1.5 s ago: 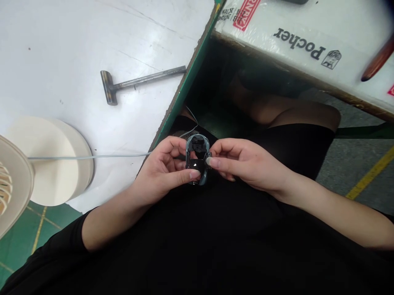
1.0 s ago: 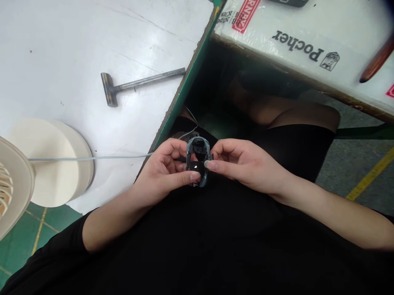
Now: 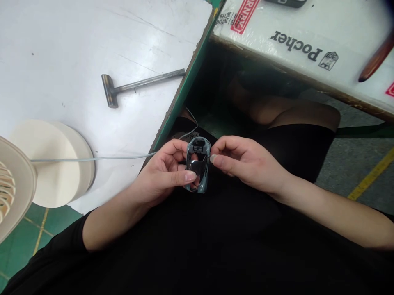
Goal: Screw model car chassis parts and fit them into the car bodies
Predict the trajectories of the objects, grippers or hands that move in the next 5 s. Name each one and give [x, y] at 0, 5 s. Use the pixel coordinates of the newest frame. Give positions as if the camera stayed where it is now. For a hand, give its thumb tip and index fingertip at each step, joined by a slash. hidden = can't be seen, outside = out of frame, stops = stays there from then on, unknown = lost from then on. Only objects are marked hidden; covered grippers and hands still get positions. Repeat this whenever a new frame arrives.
left hand: [198, 176]/[193, 155] [194, 166]/[192, 159]

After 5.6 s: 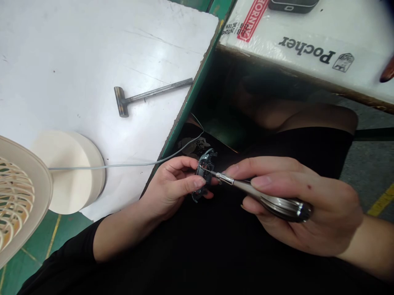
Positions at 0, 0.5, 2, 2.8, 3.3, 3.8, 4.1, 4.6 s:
blue-grey model car body: [204, 174] [201, 168] [191, 160] [201, 178] [203, 166] [209, 162] [210, 168] [211, 169]
metal craft knife: hidden [260, 189] [237, 168] [256, 160] outside hidden hidden hidden
left hand: [209, 181]/[199, 169] [208, 182]/[197, 169] [204, 176]/[190, 170] [206, 180]/[201, 172] [206, 167]/[200, 162] [215, 184]/[207, 157] [215, 189]/[206, 160] [214, 189]/[204, 161]

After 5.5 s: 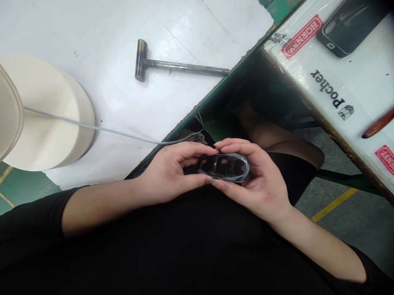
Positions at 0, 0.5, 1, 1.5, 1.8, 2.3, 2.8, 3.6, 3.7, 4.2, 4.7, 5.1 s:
blue-grey model car body: [223, 167] [225, 173] [227, 174] [222, 164] [222, 174] [220, 163] [222, 163] [216, 163] [217, 163] [218, 161] [216, 154] [216, 160]
left hand: [217, 183]/[220, 156] [216, 188]/[221, 161] [218, 189]/[222, 164] [224, 196]/[217, 159] [222, 181]/[227, 161] [218, 179]/[224, 151] [217, 179]/[221, 152] [214, 170]/[217, 148] [214, 168]/[217, 148] [216, 172]/[219, 148] [212, 168]/[218, 144] [214, 166]/[217, 144]
right hand: [212, 181]/[221, 155] [210, 184]/[220, 162] [210, 184]/[218, 164] [213, 176]/[215, 156] [231, 168]/[213, 144] [235, 159]/[227, 165] [241, 157]/[233, 172] [225, 171]/[223, 164] [224, 169]/[223, 163] [231, 163]/[224, 167] [223, 169]/[222, 165] [229, 167]/[224, 166]

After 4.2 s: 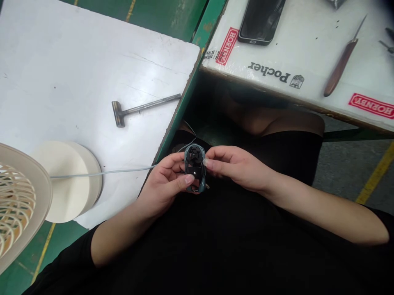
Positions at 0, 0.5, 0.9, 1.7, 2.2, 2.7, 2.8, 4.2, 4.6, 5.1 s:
blue-grey model car body: [195, 168] [192, 163] [193, 168] [196, 172] [192, 166] [194, 170] [195, 170] [194, 176] [198, 180] [201, 185]
left hand: [195, 178]/[194, 157] [193, 175]/[190, 154] [191, 173]/[191, 154] [192, 177]/[195, 159] [188, 167]/[193, 155] [190, 171]/[194, 158] [191, 173]/[194, 159] [191, 183]/[193, 165] [197, 189]/[198, 170] [200, 187]/[208, 167]
right hand: [200, 168]/[204, 171] [198, 174]/[203, 169] [201, 171]/[205, 170] [201, 167]/[208, 171] [210, 155]/[206, 165] [199, 174]/[204, 176] [198, 175]/[202, 177] [208, 167]/[198, 162] [204, 181]/[203, 168] [204, 168]/[211, 176]

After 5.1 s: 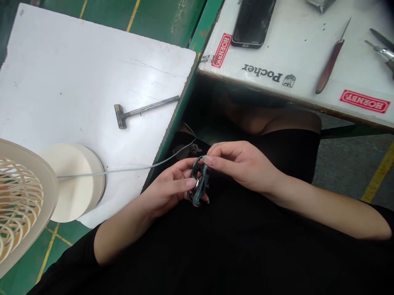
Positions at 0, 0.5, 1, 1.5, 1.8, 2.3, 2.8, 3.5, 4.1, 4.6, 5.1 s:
blue-grey model car body: [199, 180] [194, 174] [188, 167] [184, 166] [179, 166] [180, 170] [180, 167] [182, 167] [184, 170] [182, 164] [182, 164]
file with red-brown wooden handle: [334, 57] [334, 57] [334, 57] [351, 57] [304, 94] [207, 170] [205, 169] [204, 172] [205, 173] [200, 171] [198, 169]
left hand: [199, 182]/[206, 165] [196, 180]/[200, 159] [181, 165]/[183, 154] [181, 160]/[183, 157] [170, 164]/[177, 161] [173, 169]/[187, 153] [174, 169]/[183, 156] [174, 169]/[185, 161] [177, 167]/[186, 161] [175, 168]/[187, 158] [177, 167]/[186, 156]
right hand: [201, 163]/[209, 172] [236, 136]/[236, 146] [361, 67]/[354, 70] [355, 73]/[361, 52] unknown

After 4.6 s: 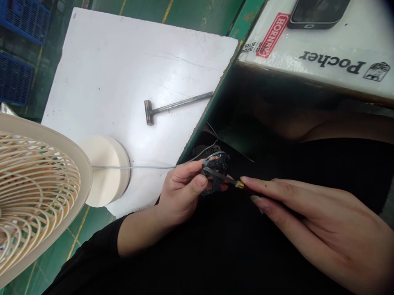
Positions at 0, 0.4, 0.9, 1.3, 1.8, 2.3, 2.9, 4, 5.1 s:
blue-grey model car body: [215, 171] [213, 170] [212, 170] [212, 171] [212, 171] [208, 169] [222, 179] [231, 194] [227, 185]
file with red-brown wooden handle: [241, 185] [238, 182] [236, 182] [235, 182] [235, 182] [330, 133] outside stops
left hand: [207, 175]/[220, 164] [208, 174]/[217, 161] [208, 173]/[217, 160] [207, 173]/[216, 161] [206, 172]/[215, 160] [207, 160]/[209, 160] [230, 184]/[209, 166] [234, 195]/[231, 164] [222, 200]/[220, 171]
right hand: [260, 200]/[235, 179] [257, 196]/[236, 177] [253, 196]/[230, 178] stops

